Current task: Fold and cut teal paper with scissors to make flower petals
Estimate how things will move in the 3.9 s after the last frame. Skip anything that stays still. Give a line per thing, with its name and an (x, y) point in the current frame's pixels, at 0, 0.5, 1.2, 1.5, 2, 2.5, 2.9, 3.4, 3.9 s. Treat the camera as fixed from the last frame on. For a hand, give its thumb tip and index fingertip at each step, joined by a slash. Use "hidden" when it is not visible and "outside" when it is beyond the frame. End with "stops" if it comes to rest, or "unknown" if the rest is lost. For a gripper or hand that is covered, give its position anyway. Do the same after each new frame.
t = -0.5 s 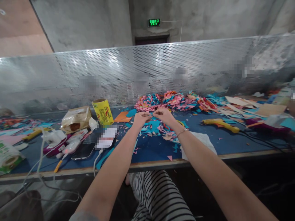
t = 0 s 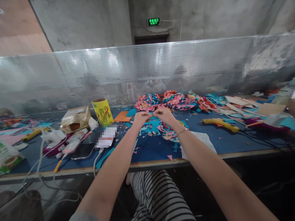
left hand: (154, 115)/(151, 115) (153, 114)/(151, 115) (150, 113)/(147, 112) stops
right hand: (154, 115)/(153, 116) (153, 114)/(153, 115) (153, 114)/(153, 114) (155, 115)/(154, 109) (154, 114)/(154, 112) (153, 114)/(154, 113) (155, 113)/(151, 110) (157, 115)/(154, 114) (153, 115)/(152, 112)

